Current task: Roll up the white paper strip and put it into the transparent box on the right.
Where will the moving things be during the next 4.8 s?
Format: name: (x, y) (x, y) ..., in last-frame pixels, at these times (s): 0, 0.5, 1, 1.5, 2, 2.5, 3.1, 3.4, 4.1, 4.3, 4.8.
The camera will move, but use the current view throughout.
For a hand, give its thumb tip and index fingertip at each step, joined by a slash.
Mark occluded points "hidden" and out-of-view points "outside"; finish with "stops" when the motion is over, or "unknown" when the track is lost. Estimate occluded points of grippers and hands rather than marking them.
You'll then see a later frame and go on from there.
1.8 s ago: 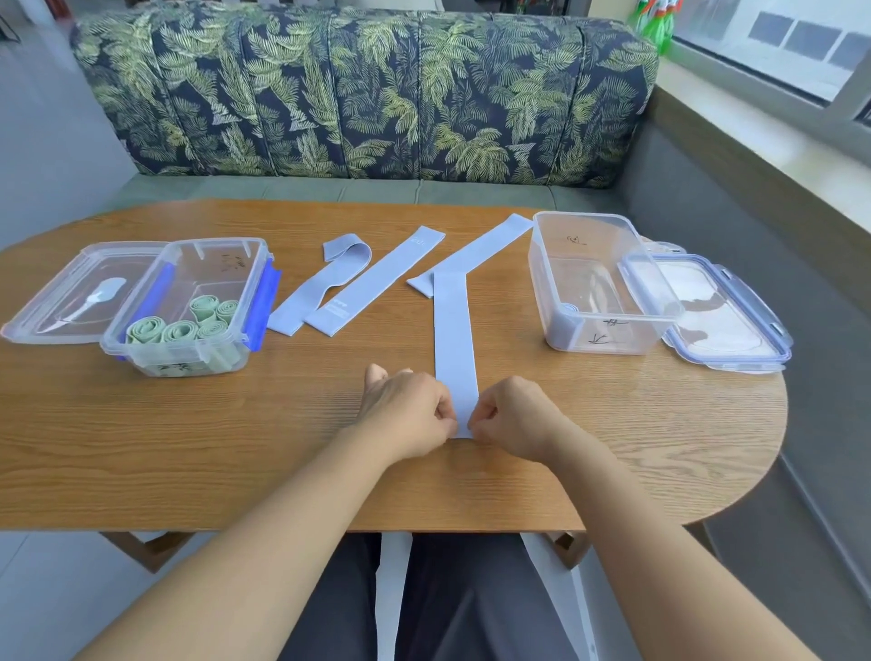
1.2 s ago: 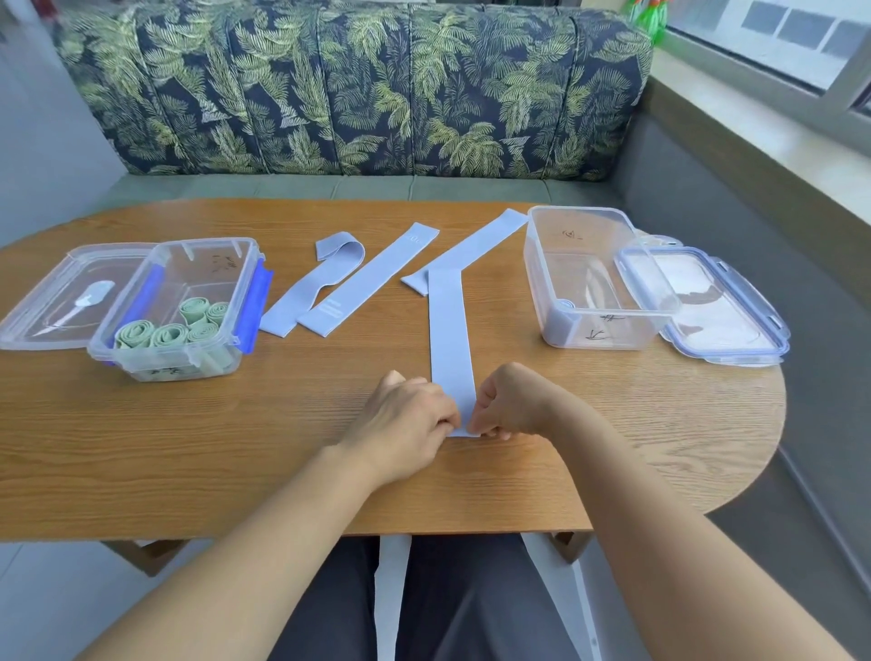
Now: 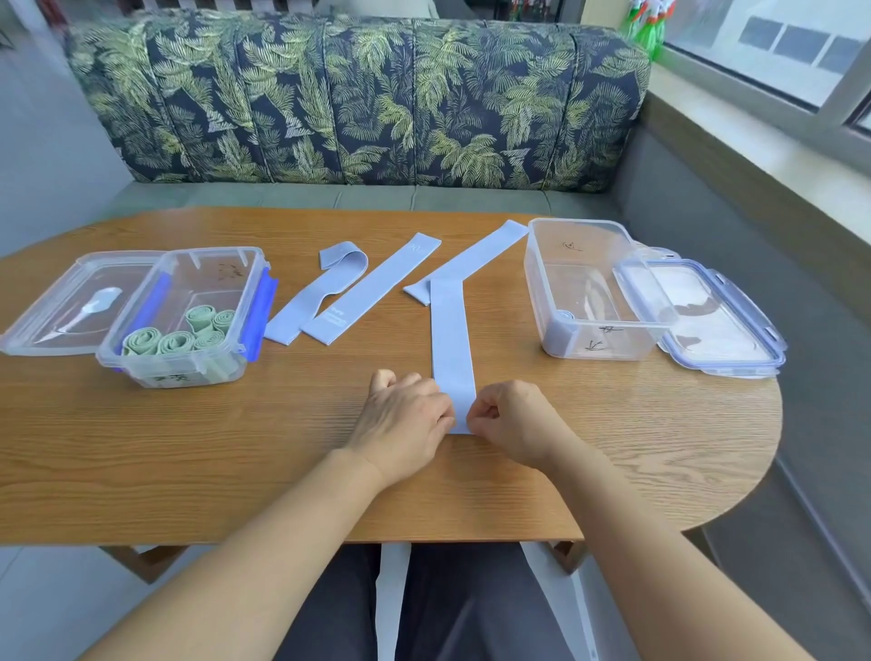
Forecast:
left hand: (455, 403)/(451, 414) (454, 414)/(460, 418) (453, 405)/(463, 408) (450, 419)/(449, 422) (450, 417)/(445, 427) (447, 408)/(439, 419) (454, 410)/(449, 416) (450, 404)/(447, 418) (459, 407)/(453, 406) (459, 404)/(450, 408) (457, 397)/(450, 392)
right hand: (479, 419)/(471, 429) (478, 426)/(472, 424) (474, 425)/(468, 423) (480, 422)/(471, 425) (479, 421)/(470, 423) (479, 420)/(469, 424) (480, 420)/(473, 426) (483, 426)/(489, 430) (480, 418)/(498, 433) (481, 414)/(495, 429) (469, 411)/(466, 407)

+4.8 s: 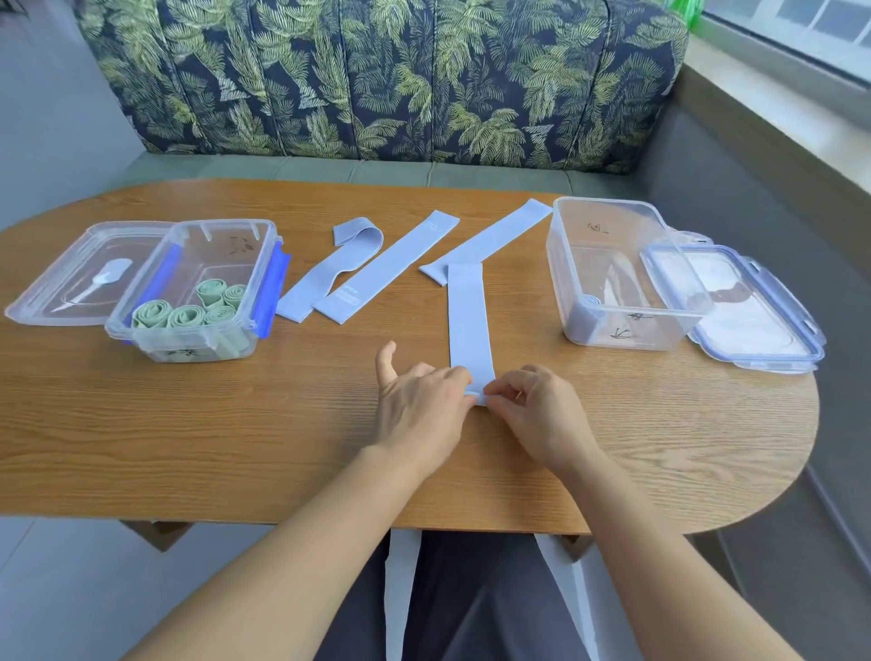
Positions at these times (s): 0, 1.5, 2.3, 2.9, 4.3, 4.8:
white paper strip: (470, 335) (468, 334) (467, 326) (479, 369) (479, 362) (479, 357)
left hand: (475, 382)/(467, 376) (455, 373)/(451, 373) (459, 356)/(453, 362) (455, 409)/(460, 409) (461, 390)/(457, 407) (465, 378)/(452, 401)
right hand: (486, 397)/(483, 393) (485, 384)/(495, 397) (491, 367)/(493, 384) (498, 413)/(506, 436) (506, 397)/(504, 426) (499, 397)/(502, 413)

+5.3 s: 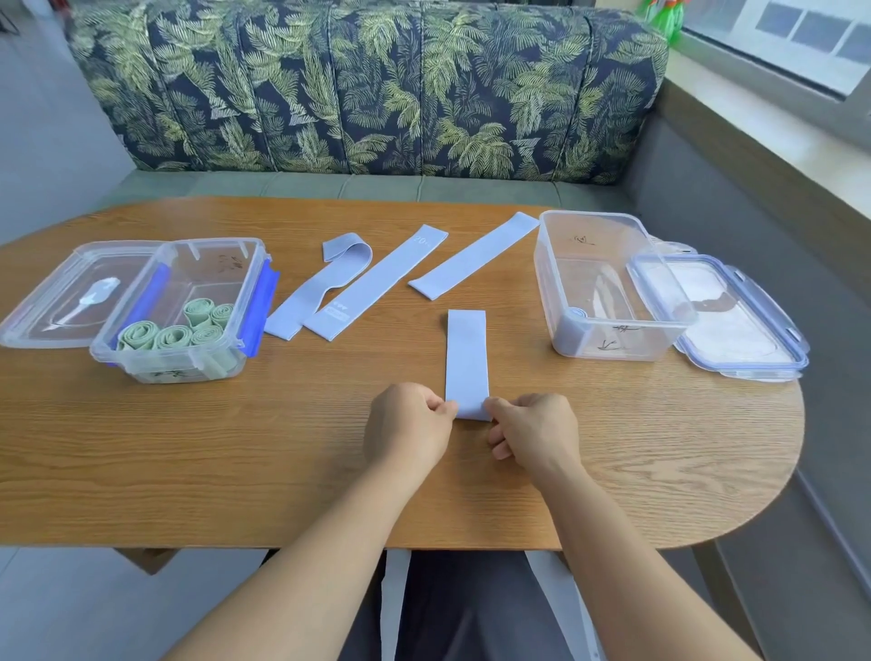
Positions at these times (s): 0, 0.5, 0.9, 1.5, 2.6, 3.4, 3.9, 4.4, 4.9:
white paper strip: (467, 368) (467, 362) (466, 358) (468, 394) (472, 412) (471, 407) (470, 402) (468, 402) (467, 394)
left hand: (449, 396)/(448, 420) (447, 380)/(438, 408) (449, 371)/(442, 396) (453, 415)/(447, 436) (450, 430)/(450, 438) (457, 429)/(447, 420) (457, 415)/(452, 434) (442, 433)/(449, 449) (453, 407)/(443, 433)
right hand: (491, 400)/(491, 420) (495, 398)/(494, 410) (485, 388)/(487, 398) (490, 427)/(490, 440) (496, 443)/(497, 448) (491, 428)/(496, 446) (497, 434)/(491, 436) (493, 422)/(495, 436) (493, 407)/(495, 428)

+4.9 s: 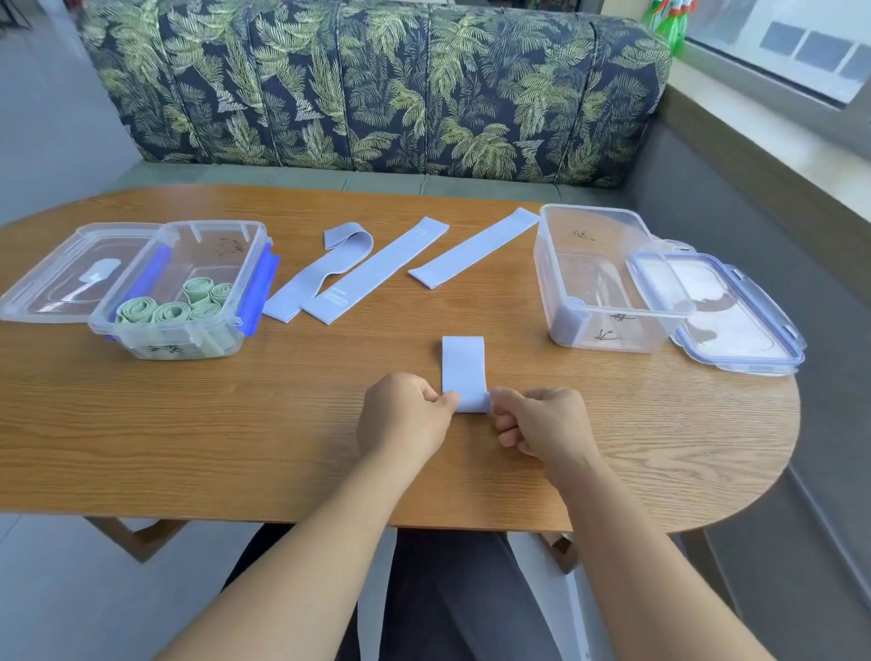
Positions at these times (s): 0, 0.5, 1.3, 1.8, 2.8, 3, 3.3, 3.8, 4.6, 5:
white paper strip: (464, 377) (464, 372) (465, 363) (465, 359) (463, 354) (465, 352) (463, 348) (462, 341) (482, 347) (537, 357)
left hand: (449, 389)/(438, 415) (450, 370)/(437, 398) (451, 363)/(448, 374) (451, 350)/(443, 378) (449, 356)/(445, 365) (448, 346)/(444, 364) (449, 336)/(438, 365) (471, 344)/(464, 321) (484, 345)/(486, 337) (546, 369)/(545, 346)
right hand: (489, 391)/(491, 412) (485, 386)/(491, 409) (493, 388)/(489, 400) (481, 366)/(484, 378) (479, 351)/(486, 375) (492, 356)/(495, 369) (482, 350)/(489, 357) (478, 334)/(487, 341) (500, 336)/(499, 316) (556, 338)/(555, 336)

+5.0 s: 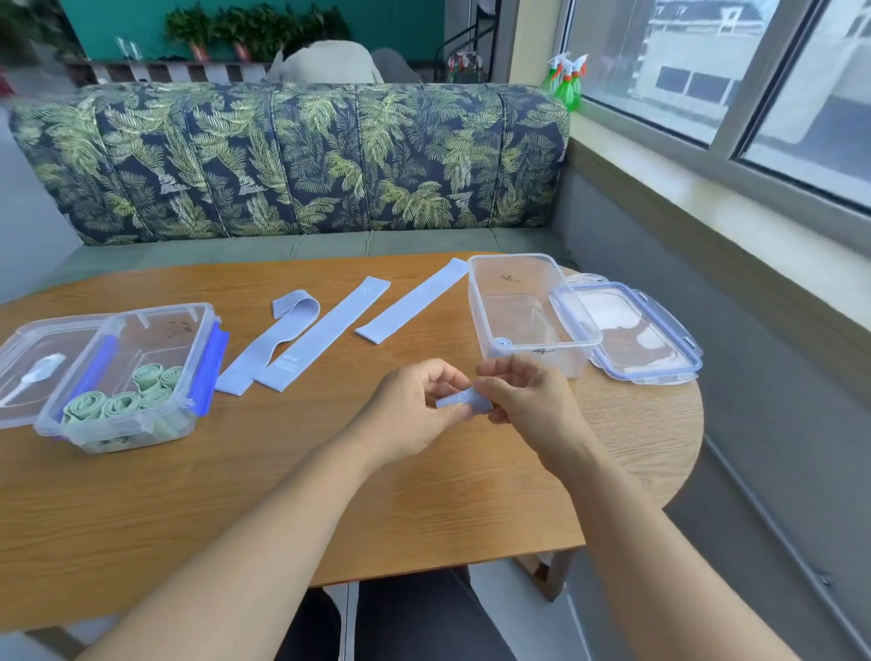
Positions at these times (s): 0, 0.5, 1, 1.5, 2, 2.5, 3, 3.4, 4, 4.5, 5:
white paper strip: (464, 401) (531, 322) (541, 307) (533, 326) (527, 343) (521, 358) stops
left hand: (473, 410)/(469, 390) (522, 331)/(532, 316) (510, 303)/(517, 294) (510, 336)/(513, 335) (505, 332)/(514, 338) (503, 335)/(509, 340) (499, 335)/(509, 336) (501, 336)/(511, 339) (512, 334)/(511, 334) (513, 323)/(511, 324) (460, 274)/(456, 277)
right hand: (478, 381)/(477, 379) (545, 331)/(537, 309) (544, 311)/(543, 301) (527, 339)/(536, 341) (516, 350)/(531, 347) (513, 347)/(523, 348) (516, 347)/(521, 349) (515, 349)/(525, 349) (519, 345)/(526, 347) (523, 333)/(525, 341) (527, 270)/(526, 289)

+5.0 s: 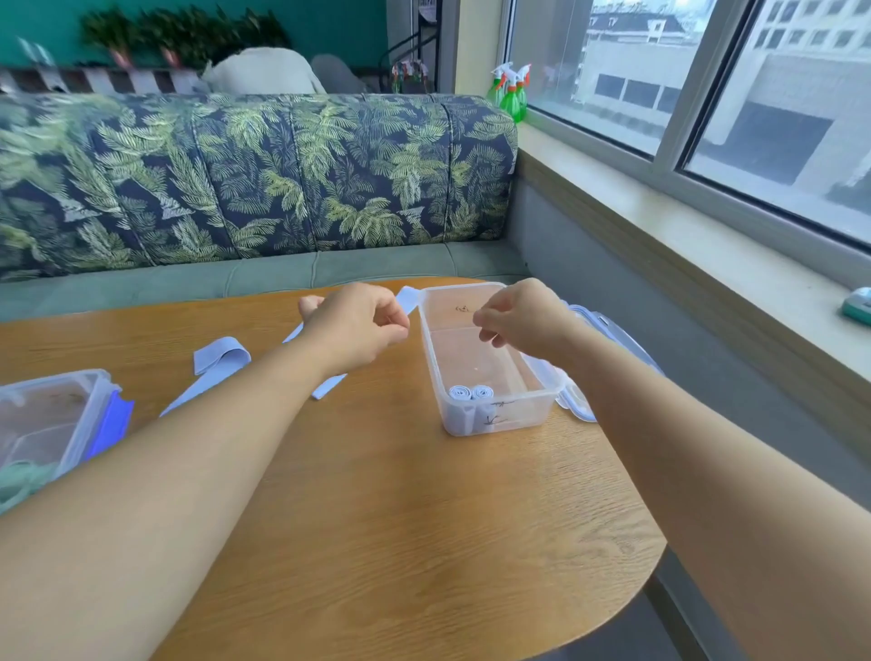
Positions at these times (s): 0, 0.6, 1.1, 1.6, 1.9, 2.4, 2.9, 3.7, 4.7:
white paper strip: (404, 301) (404, 301) (404, 301) (404, 301) (340, 337) (305, 421) (344, 467) (340, 472) (339, 485)
left hand: (407, 322)/(403, 326) (288, 393)/(285, 398) (272, 434)/(271, 437) (266, 436)/(278, 424) (267, 447)/(280, 437) (285, 496)/(301, 472) (329, 557)/(342, 546) (357, 575)/(356, 578) (353, 565)/(355, 568)
right hand: (482, 313)/(483, 334) (425, 349)/(426, 369) (339, 422)/(334, 429) (294, 412)/(299, 384) (318, 381)/(316, 385) (334, 488)/(334, 490) (408, 541)/(397, 536) (385, 521)/(363, 513) (372, 566)/(367, 569)

